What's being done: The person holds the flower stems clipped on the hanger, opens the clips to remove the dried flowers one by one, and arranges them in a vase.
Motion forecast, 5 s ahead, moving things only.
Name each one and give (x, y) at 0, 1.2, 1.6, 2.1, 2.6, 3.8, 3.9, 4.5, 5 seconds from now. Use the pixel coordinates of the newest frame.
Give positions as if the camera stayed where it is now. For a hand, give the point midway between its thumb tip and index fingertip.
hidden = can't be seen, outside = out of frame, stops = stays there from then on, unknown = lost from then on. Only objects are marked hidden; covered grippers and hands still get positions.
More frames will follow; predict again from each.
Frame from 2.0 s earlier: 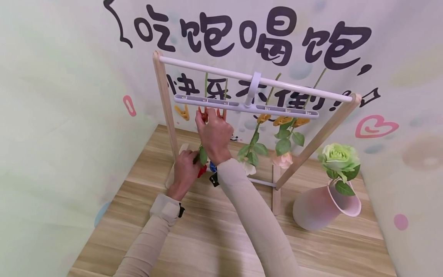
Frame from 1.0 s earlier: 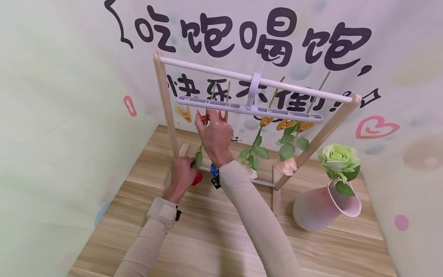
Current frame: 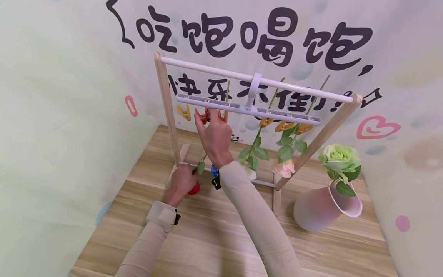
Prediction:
red rose with leafy stem: (199, 174) (199, 181) (200, 181) (200, 181) (202, 183) (203, 188) stops
left hand: (195, 175) (196, 181) (197, 182) (197, 184) (198, 186) (194, 191) (193, 190) (191, 190) (194, 191)
right hand: (201, 112) (199, 116) (204, 121) (223, 125) (243, 135) (237, 173) (233, 177) (224, 185) (220, 188)

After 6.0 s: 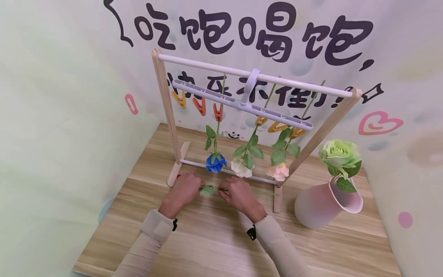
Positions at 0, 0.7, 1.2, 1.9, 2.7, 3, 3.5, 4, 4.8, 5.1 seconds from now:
red rose with leafy stem: (208, 189) (210, 191) (206, 188) (206, 185) (213, 182) (214, 182) (217, 180) (223, 170) (230, 162) (237, 154)
left hand: (198, 188) (205, 187) (206, 174) (210, 146) (213, 142) (214, 143) (213, 143) (212, 144) (213, 135) (213, 137)
right hand: (218, 191) (223, 192) (226, 192) (229, 192) (237, 194) (239, 194) (242, 194) (249, 189) (253, 185) (260, 181)

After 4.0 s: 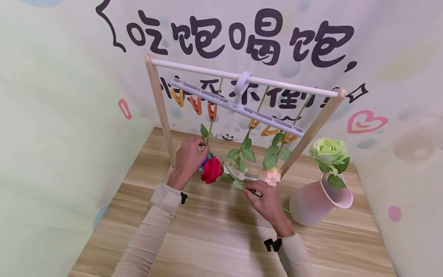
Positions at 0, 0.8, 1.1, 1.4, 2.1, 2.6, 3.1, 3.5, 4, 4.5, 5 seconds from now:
red rose with leafy stem: (218, 172) (224, 163) (231, 155) (238, 146) (273, 116) (306, 98) (330, 86) (332, 96) (334, 116) (343, 134) (338, 147)
right hand: (243, 190) (248, 185) (254, 181) (260, 173) (290, 152) (309, 141) (327, 132) (331, 140) (330, 156) (334, 169) (330, 180)

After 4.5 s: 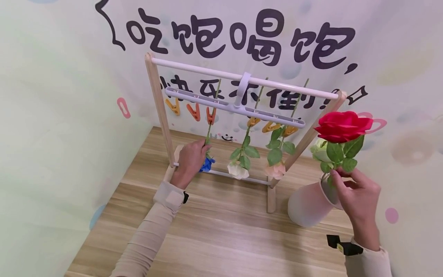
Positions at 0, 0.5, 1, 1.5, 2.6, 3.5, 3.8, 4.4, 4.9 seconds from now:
red rose with leafy stem: (343, 135) (337, 148) (339, 165) (335, 171) stops
right hand: (333, 171) (329, 182) (325, 187) (327, 190) (357, 163) (281, 143) (253, 137) (223, 123) (211, 116)

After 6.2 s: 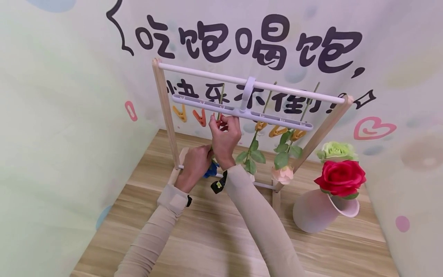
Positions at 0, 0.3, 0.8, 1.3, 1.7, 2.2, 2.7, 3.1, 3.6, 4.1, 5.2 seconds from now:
blue rose with leafy stem: (212, 163) (211, 165) (203, 178) (200, 189) (199, 196) (197, 202) (196, 205) (195, 206) (196, 205) (201, 194) (200, 191)
left hand: (212, 154) (211, 157) (207, 166) (205, 177) (206, 185) (206, 191) (205, 191) (204, 192) (205, 192) (206, 193) (208, 194)
right hand: (215, 119) (215, 119) (212, 118) (211, 117) (211, 117) (213, 120) (221, 128) (223, 145) (221, 170) (218, 182) (219, 194)

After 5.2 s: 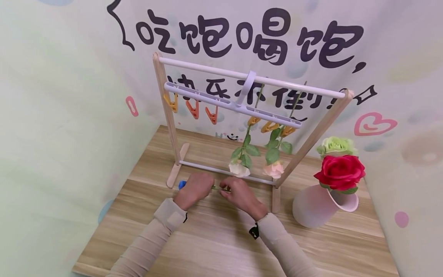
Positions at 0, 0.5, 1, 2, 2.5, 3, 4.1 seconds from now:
blue rose with leafy stem: (201, 186) (202, 186) (204, 186) (218, 182) (210, 182) (214, 180) (225, 172)
left hand: (209, 190) (210, 189) (211, 189) (218, 181) (212, 166) (208, 156) (210, 153)
right hand: (219, 189) (218, 190) (219, 191) (224, 191) (226, 191) (232, 191) (244, 187)

